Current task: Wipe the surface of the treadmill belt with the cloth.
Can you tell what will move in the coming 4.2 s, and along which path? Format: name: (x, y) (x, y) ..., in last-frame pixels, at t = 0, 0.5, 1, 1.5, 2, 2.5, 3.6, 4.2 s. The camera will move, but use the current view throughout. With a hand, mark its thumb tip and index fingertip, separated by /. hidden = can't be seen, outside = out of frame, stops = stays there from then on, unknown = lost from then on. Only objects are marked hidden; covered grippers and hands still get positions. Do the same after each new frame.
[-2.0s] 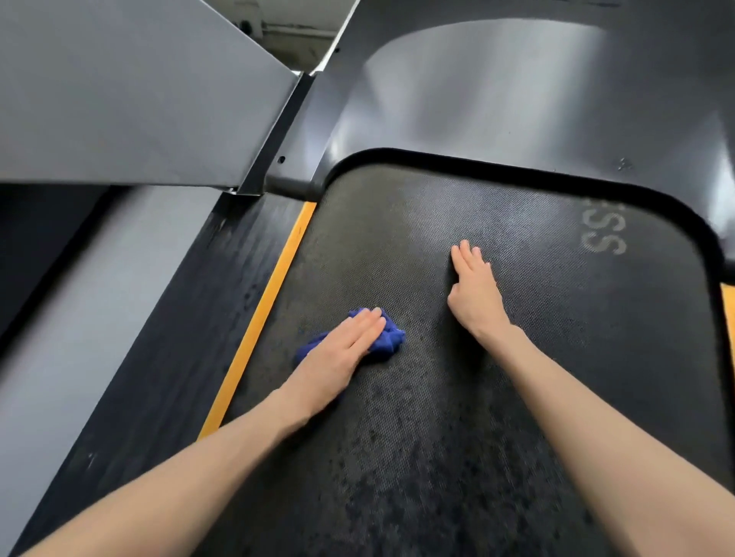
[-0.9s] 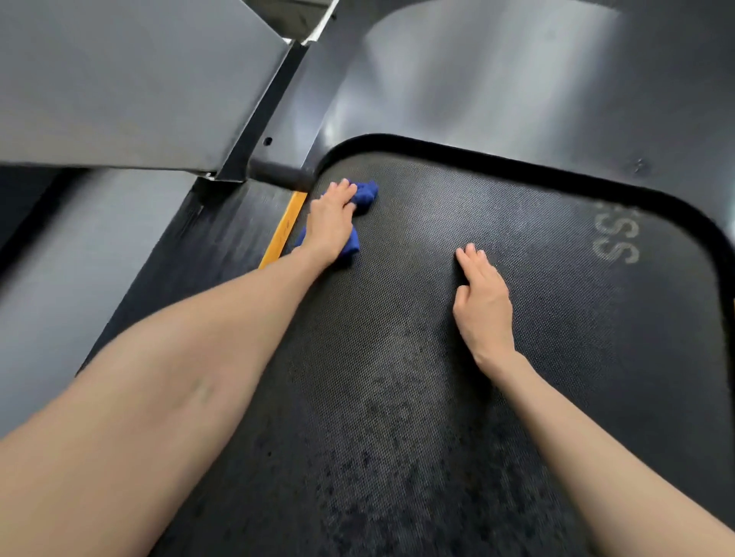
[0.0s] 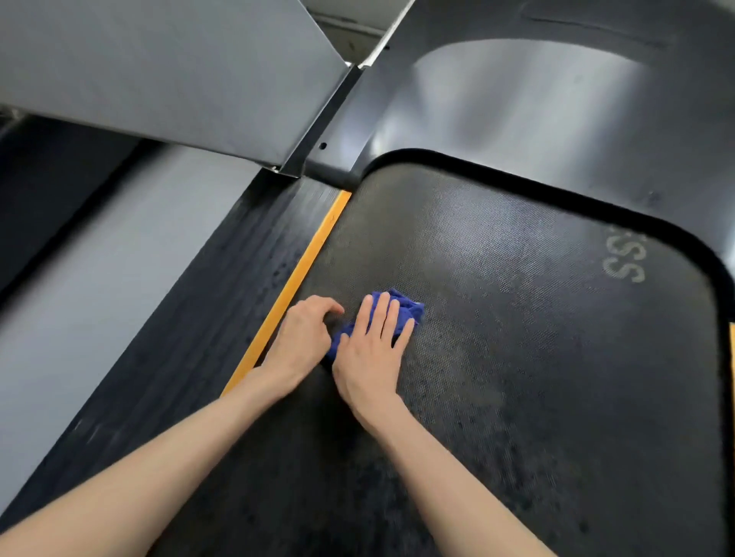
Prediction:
blue cloth: (390, 312) (485, 264) (500, 282) (465, 299) (409, 307) (404, 324) (439, 296) (412, 282)
left hand: (313, 322)/(337, 307) (316, 337)/(344, 306) (328, 329)/(346, 310) (334, 322)/(341, 326) (338, 325)/(342, 319) (330, 328)/(346, 314) (388, 315)/(404, 308) (390, 331)/(401, 318)
right hand: (348, 339)/(365, 317) (469, 274)/(488, 247) (497, 307)/(498, 280) (474, 323)/(464, 296) (422, 335)/(408, 307) (414, 351)/(399, 329) (446, 319)/(435, 299) (428, 317)/(406, 290)

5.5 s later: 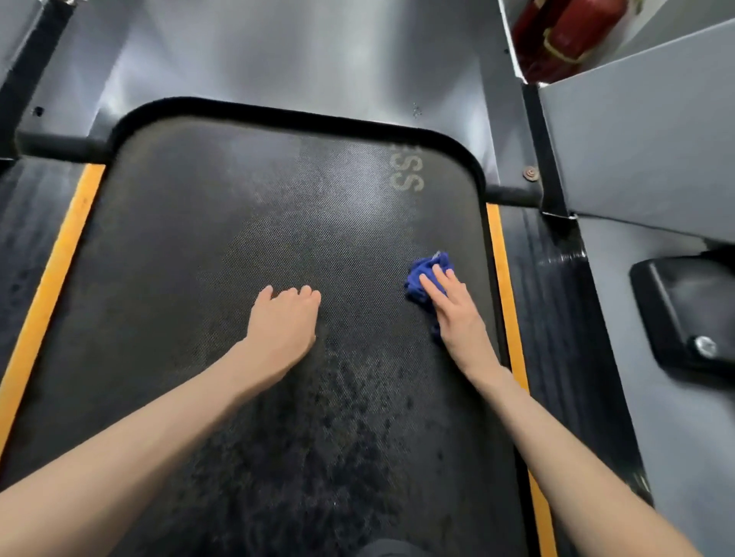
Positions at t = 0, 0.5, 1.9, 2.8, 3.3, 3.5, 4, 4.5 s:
blue cloth: (427, 279) (437, 339) (418, 298) (427, 334) (432, 314) (373, 388) (336, 365) (329, 289)
left hand: (303, 321)/(312, 296) (303, 332)/(319, 284) (224, 364)/(262, 325) (230, 350)/(277, 307) (232, 354)/(276, 307) (232, 354)/(276, 307) (219, 363)/(262, 308) (162, 403)/(197, 354)
right hand: (439, 306)/(425, 276) (445, 367)/(433, 332) (420, 337)/(416, 299) (444, 369)/(425, 332) (436, 349)/(423, 317) (397, 405)/(369, 394) (363, 377)/(336, 364) (352, 316)/(331, 293)

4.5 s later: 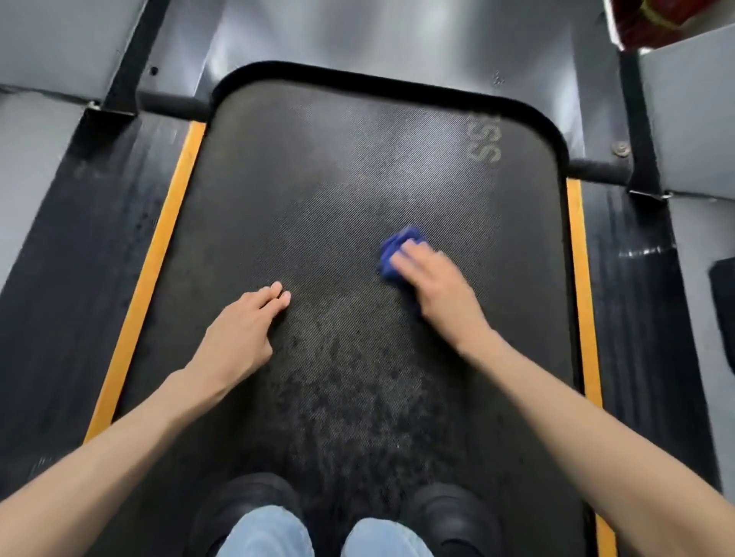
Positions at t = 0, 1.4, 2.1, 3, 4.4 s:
blue cloth: (401, 253) (410, 219) (452, 291) (232, 348) (223, 256)
left hand: (250, 339)/(279, 301) (248, 330)/(285, 284) (262, 310)/(278, 293) (171, 409)/(197, 373) (187, 385)/(204, 332)
right hand: (421, 281)/(402, 257) (424, 251)/(407, 219) (456, 314)/(447, 287) (258, 370)/(225, 351) (251, 269)/(228, 259)

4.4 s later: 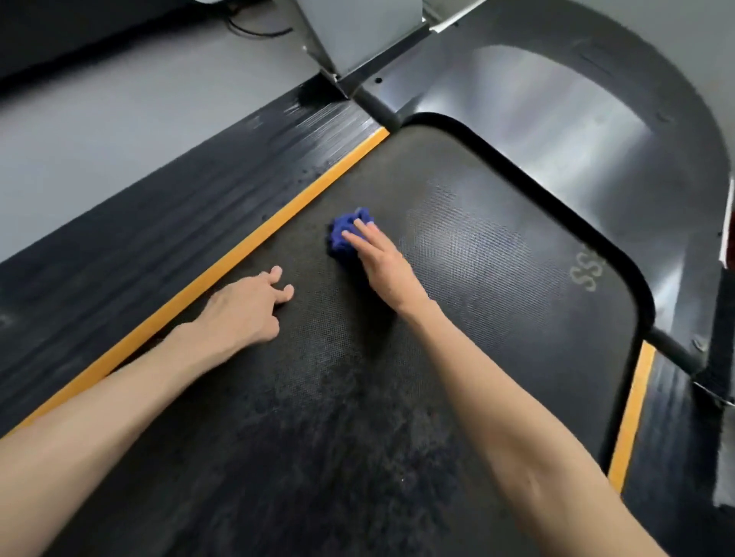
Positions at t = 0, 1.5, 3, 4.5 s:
blue cloth: (349, 231) (289, 274) (332, 246) (472, 328)
left hand: (265, 310)/(299, 279) (232, 323)/(254, 297) (251, 322)/(254, 315) (231, 351)/(250, 319)
right hand: (363, 254)/(349, 235) (311, 315)/(284, 273) (342, 287)/(327, 258) (467, 365)/(467, 330)

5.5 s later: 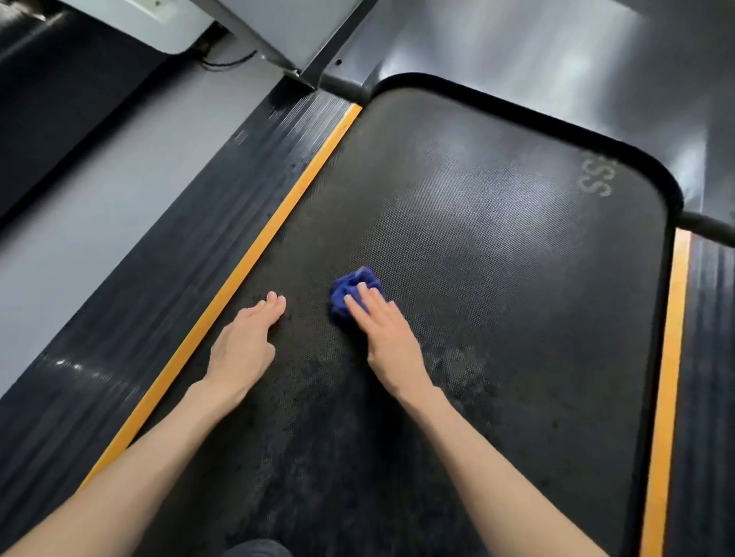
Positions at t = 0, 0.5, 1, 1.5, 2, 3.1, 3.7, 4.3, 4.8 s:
blue cloth: (355, 293) (320, 312) (387, 279) (518, 267) (588, 285) (585, 376) (520, 391) (490, 413) (506, 405)
left hand: (253, 338)/(278, 284) (263, 336)/(279, 284) (270, 340)/(281, 286) (298, 342)/(325, 284) (380, 343)/(423, 301) (453, 365)/(451, 318) (428, 365)/(444, 324) (425, 361)/(452, 319) (424, 363)/(450, 317)
right hand: (379, 333)/(355, 294) (339, 353)/(314, 318) (395, 316)/(386, 285) (515, 301)/(516, 264) (581, 323)/(587, 285) (593, 415)/(584, 361) (538, 434)/(512, 397) (516, 459)/(484, 418) (517, 438)/(501, 404)

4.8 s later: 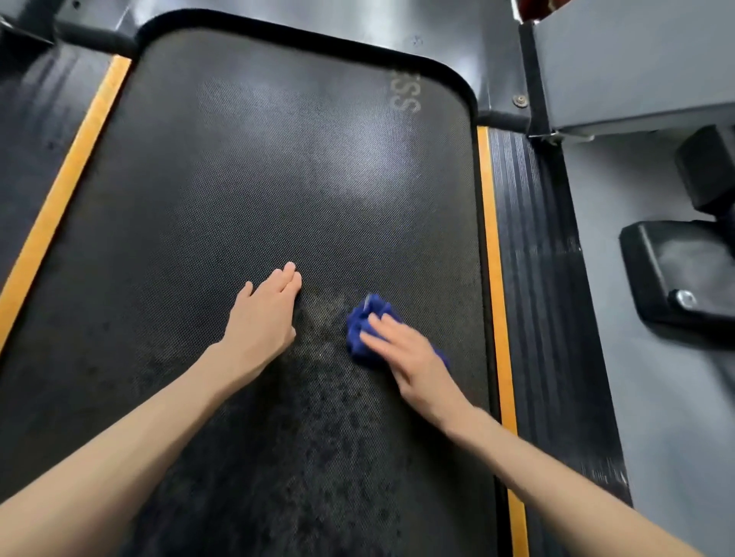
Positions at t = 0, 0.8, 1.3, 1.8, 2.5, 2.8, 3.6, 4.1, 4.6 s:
blue cloth: (372, 328) (386, 297) (414, 330) (406, 294) (345, 332) (399, 239) (284, 326) (284, 315) (307, 289)
left hand: (283, 319)/(298, 265) (277, 326)/(298, 266) (282, 327)/(299, 267) (285, 328)/(298, 267) (272, 317)/(298, 264) (226, 323)/(253, 281) (172, 361)/(209, 308) (174, 360)/(210, 310) (177, 361)/(207, 303)
right hand: (390, 353)/(367, 329) (407, 324)/(387, 300) (431, 369)/(410, 333) (430, 328)/(402, 297) (379, 359)/(339, 338) (404, 276)/(394, 243) (323, 343)/(292, 329) (315, 333)/(288, 318) (341, 315)/(307, 293)

